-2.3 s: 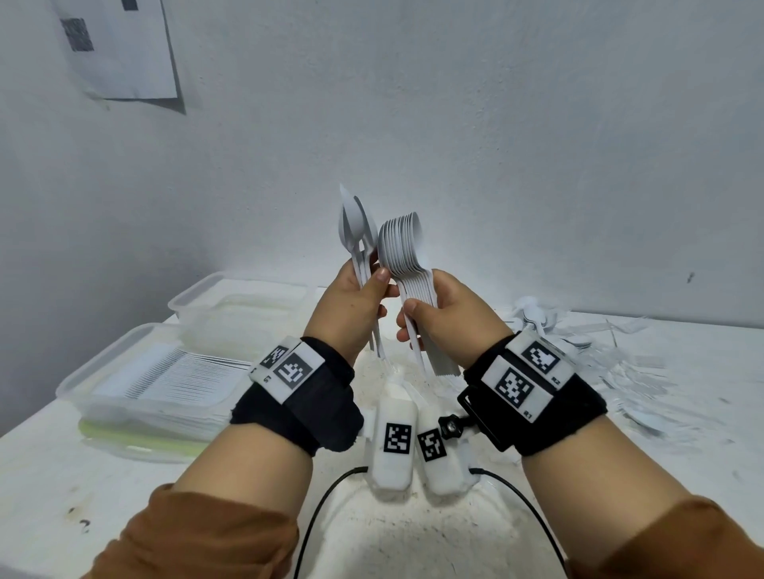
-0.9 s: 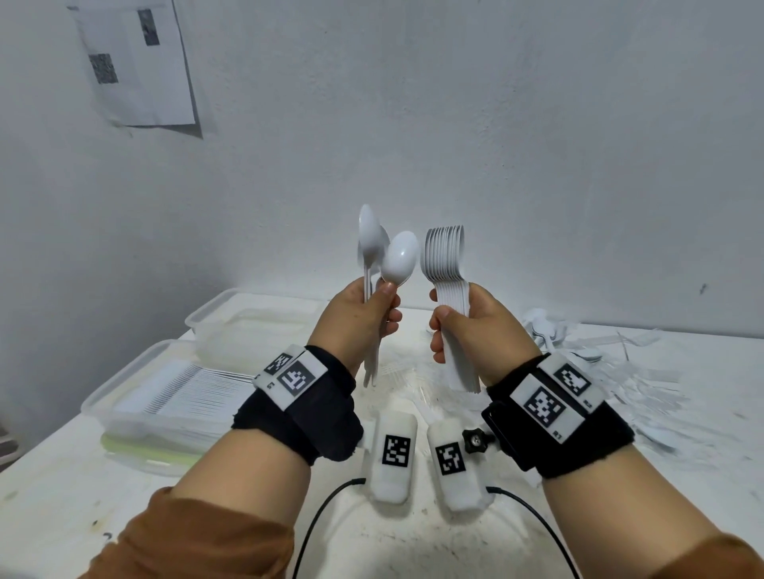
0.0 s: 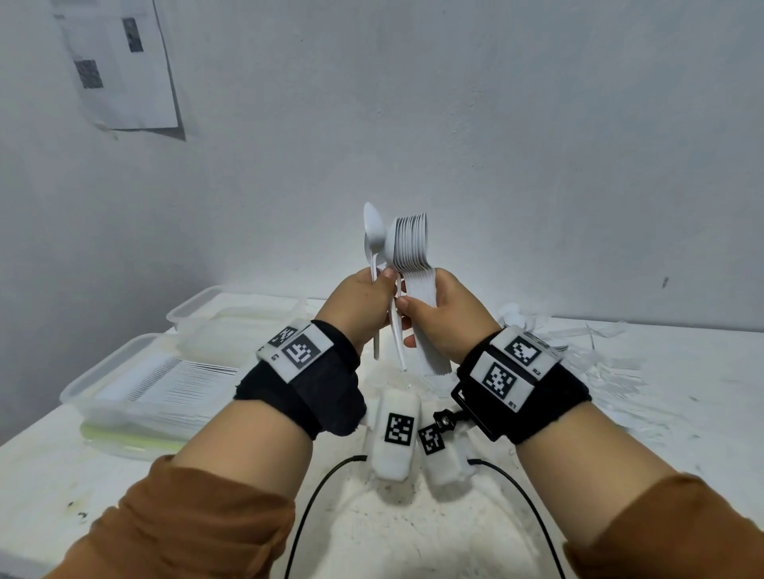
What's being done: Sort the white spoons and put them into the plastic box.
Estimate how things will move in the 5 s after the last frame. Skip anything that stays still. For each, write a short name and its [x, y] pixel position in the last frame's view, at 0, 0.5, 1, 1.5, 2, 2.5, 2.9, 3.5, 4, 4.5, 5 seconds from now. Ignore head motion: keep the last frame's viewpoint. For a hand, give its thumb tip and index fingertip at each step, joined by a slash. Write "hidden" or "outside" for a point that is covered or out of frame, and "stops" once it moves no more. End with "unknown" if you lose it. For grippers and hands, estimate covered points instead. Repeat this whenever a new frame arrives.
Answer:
nested stack of white plastic spoons: [419, 282] [448, 252] [449, 263] [424, 249] [327, 233] [193, 250] [174, 247] [236, 215] [236, 210] [190, 207] [154, 215]
small bunch of white plastic spoons: [377, 253] [393, 224] [404, 230] [370, 220] [255, 217] [154, 241] hidden hidden hidden hidden hidden
left hand: [391, 265]/[405, 286] [402, 241]/[422, 243] [426, 254]/[431, 253] [383, 233]/[402, 233] [249, 224]/[267, 233] [166, 250]/[148, 247] [156, 250]/[137, 250] [207, 235]/[206, 224] [241, 268]/[222, 247] [177, 257]/[173, 240] [144, 261]/[126, 244]
right hand: [398, 292]/[404, 285] [431, 264]/[434, 257] [427, 271]/[434, 268] [410, 261]/[411, 255] [310, 246]/[311, 239] [183, 259]/[175, 252] [152, 257]/[165, 247] [226, 232]/[217, 224] [226, 230]/[219, 214] [178, 222]/[167, 210] [145, 234]/[141, 218]

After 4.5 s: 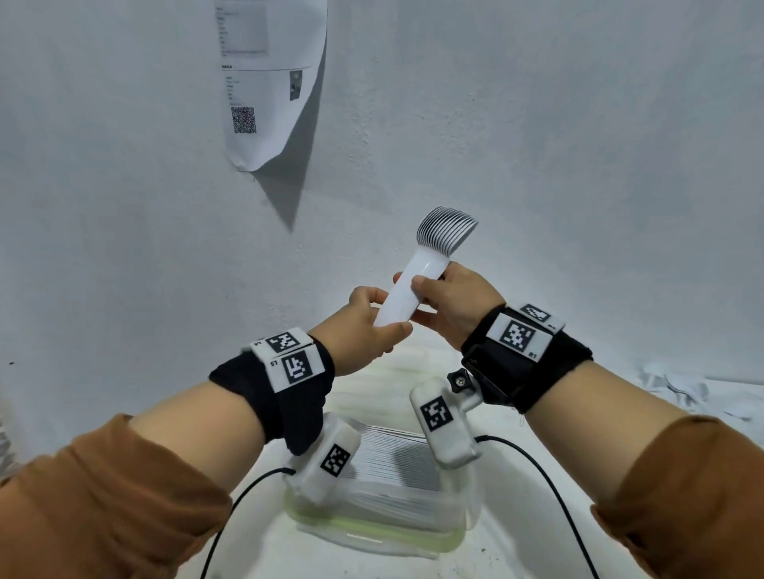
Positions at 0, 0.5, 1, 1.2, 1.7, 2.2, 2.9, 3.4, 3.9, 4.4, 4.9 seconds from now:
nested stack of white plastic spoons: [424, 267] [385, 274] [376, 285] [376, 280] [355, 273] [342, 307] [380, 373] [373, 441] [375, 461] [373, 468] [390, 469]
left hand: [409, 319]/[387, 298] [371, 322]/[344, 302] [350, 308]/[340, 307] [368, 332]/[340, 304] [340, 310]/[320, 291] [330, 329]/[316, 303] [333, 432]/[325, 368] [323, 455]/[319, 391] [320, 470]/[317, 383] [321, 470]/[317, 392] [327, 459]/[320, 383]
right hand: [411, 282]/[405, 270] [372, 293]/[365, 275] [363, 290]/[355, 285] [363, 288]/[359, 280] [367, 280]/[363, 287] [345, 311]/[327, 287] [361, 382]/[369, 363] [369, 461]/[374, 435] [371, 478]/[374, 452] [369, 478]/[372, 464] [360, 477]/[364, 444]

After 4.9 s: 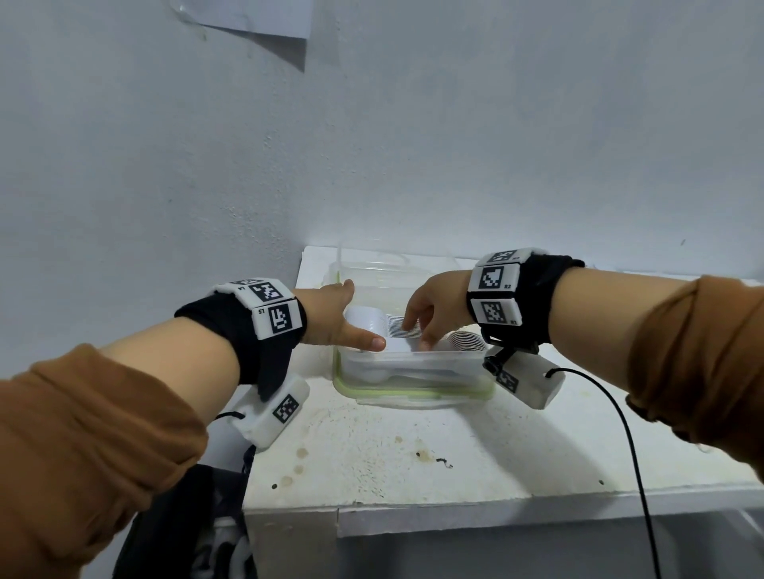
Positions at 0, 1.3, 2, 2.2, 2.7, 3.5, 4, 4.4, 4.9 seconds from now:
larger loose bunch of white spoons: hidden hidden hidden hidden [585, 247] [569, 248] [573, 270] [583, 241] [578, 227]
loose bunch of white spoons: hidden hidden hidden [628, 264] [638, 248] [625, 260] [640, 245] [662, 237] [602, 236]
left hand: [384, 339]/[346, 278] [591, 265]/[587, 269] [565, 275]/[557, 275] [566, 273]/[561, 273] [578, 245]/[583, 252] [571, 262]/[571, 269] [577, 280]/[563, 281] [581, 251]/[582, 254] [581, 237]/[586, 239]
right hand: [414, 351]/[403, 328] [648, 283]/[635, 281] [630, 278]/[647, 276] [631, 278]/[648, 280] [643, 260]/[644, 262] [628, 271]/[645, 276] [643, 258]/[642, 272] [656, 251]/[664, 257] [603, 254]/[608, 258]

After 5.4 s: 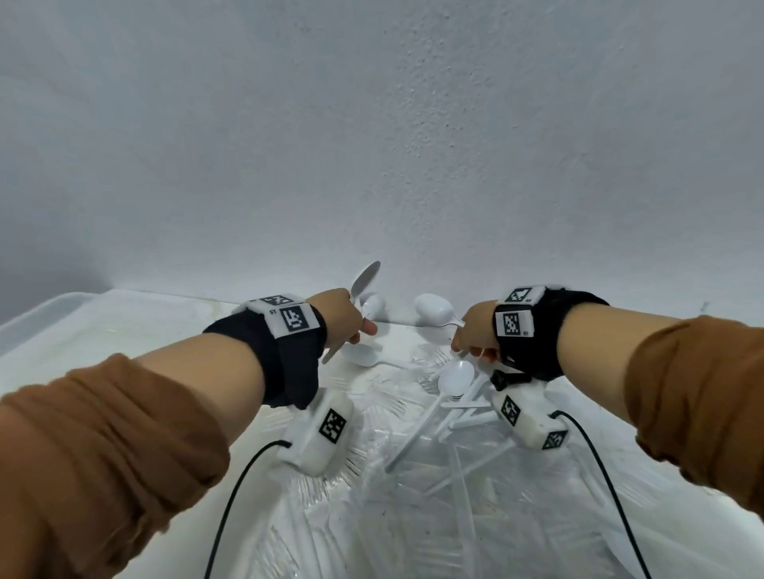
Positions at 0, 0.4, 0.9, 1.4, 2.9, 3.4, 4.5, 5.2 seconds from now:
larger loose bunch of white spoons: [358, 294] [388, 321] [400, 334] [402, 284] [495, 365] [493, 358] [493, 368] [441, 317]
loose bunch of white spoons: [446, 318] [456, 305] [506, 282] [539, 303] [566, 452] [617, 391] [624, 365] [542, 344]
left hand: [354, 318]/[361, 319] [400, 337]/[389, 355] [390, 364]/[386, 367] [398, 304]/[387, 323] [494, 376]/[486, 421] [488, 380]/[466, 390] [470, 386]/[450, 405] [443, 326]/[438, 366]
right hand: [458, 348]/[463, 344] [462, 341]/[470, 350] [489, 320]/[508, 331] [543, 338]/[545, 352] [603, 475]/[580, 484] [635, 419]/[607, 415] [615, 395]/[625, 399] [525, 352]/[545, 385]

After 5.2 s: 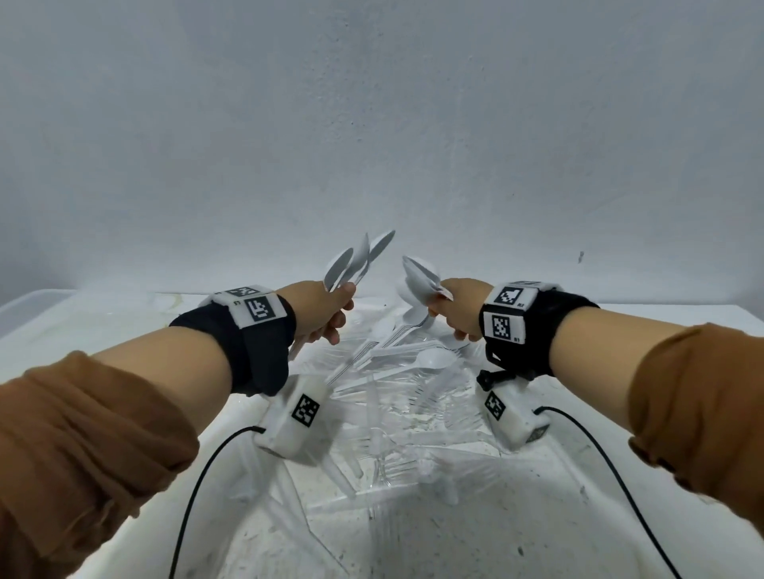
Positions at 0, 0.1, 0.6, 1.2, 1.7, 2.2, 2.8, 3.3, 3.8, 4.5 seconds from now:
larger loose bunch of white spoons: [350, 271] [347, 268] [338, 270] [409, 304] [422, 326] [398, 299] [330, 271] [306, 280] [303, 274] [207, 281]
loose bunch of white spoons: [432, 286] [423, 292] [400, 321] [493, 262] [516, 275] [486, 285] [401, 320] [383, 337] [396, 294] [341, 249]
left hand: [353, 279]/[351, 309] [350, 276]/[350, 306] [340, 288]/[344, 306] [407, 320]/[381, 323] [411, 344]/[390, 332] [381, 324]/[368, 332] [327, 299]/[336, 307] [315, 296]/[323, 306] [311, 297]/[320, 302] [238, 301]/[244, 307]
right hand: [421, 295]/[435, 317] [410, 310]/[429, 321] [412, 346]/[405, 341] [471, 296]/[477, 306] [496, 307]/[500, 324] [485, 307]/[483, 311] [402, 343]/[417, 344] [399, 362]/[395, 354] [413, 309]/[424, 317] [312, 297]/[315, 290]

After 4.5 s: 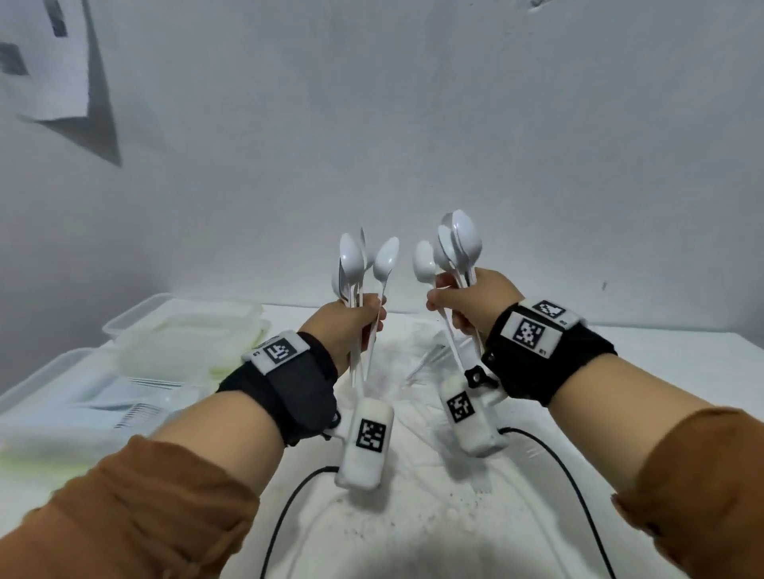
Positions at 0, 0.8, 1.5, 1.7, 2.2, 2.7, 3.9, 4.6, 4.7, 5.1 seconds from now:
larger loose bunch of white spoons: [357, 284] [281, 345] [281, 336] [286, 340] [283, 338] [287, 332] [274, 322] stops
loose bunch of white spoons: [457, 265] [353, 340] [377, 343] [374, 349] [401, 349] [378, 348] [385, 332] [387, 337] [389, 338] [397, 338]
left hand: [374, 300]/[386, 303] [315, 367]/[323, 375] [316, 342]/[326, 352] [316, 347]/[335, 355] [316, 341]/[327, 351] [320, 335]/[328, 350] [307, 322]/[317, 327] stops
right hand: [432, 299]/[436, 294] [299, 365]/[308, 359] [335, 381]/[346, 370] [336, 389]/[345, 380] [374, 341]/[368, 370] [357, 359]/[346, 366] [362, 339]/[357, 347] [351, 343]/[350, 350] [354, 342]/[346, 349] [368, 348]/[359, 360]

